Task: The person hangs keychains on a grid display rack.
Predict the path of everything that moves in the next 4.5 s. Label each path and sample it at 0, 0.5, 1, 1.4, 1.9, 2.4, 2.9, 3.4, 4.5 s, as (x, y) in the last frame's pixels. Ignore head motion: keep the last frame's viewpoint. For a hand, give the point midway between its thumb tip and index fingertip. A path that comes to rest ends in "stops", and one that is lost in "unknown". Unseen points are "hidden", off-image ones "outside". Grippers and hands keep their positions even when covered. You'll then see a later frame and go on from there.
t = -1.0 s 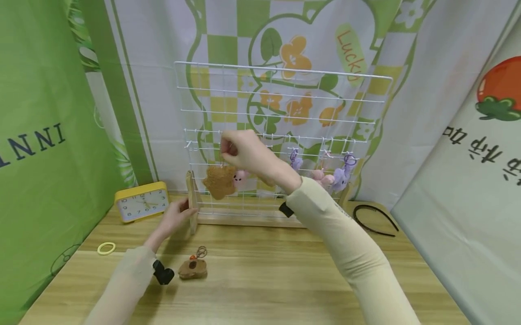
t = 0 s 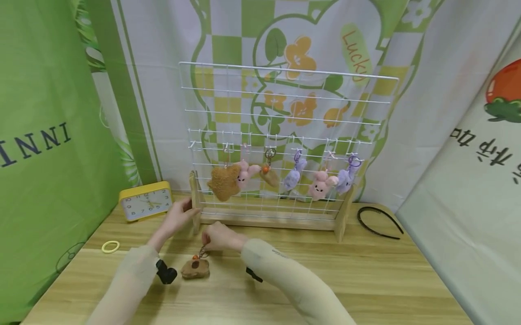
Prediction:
brown plush capybara keychain: (196, 267) (196, 268) (197, 266) (202, 265) (199, 234) (186, 182) (186, 173) (193, 172) (195, 171)
right hand: (211, 245) (214, 251) (216, 246) (212, 238) (208, 208) (194, 154) (193, 144) (196, 145) (222, 194)

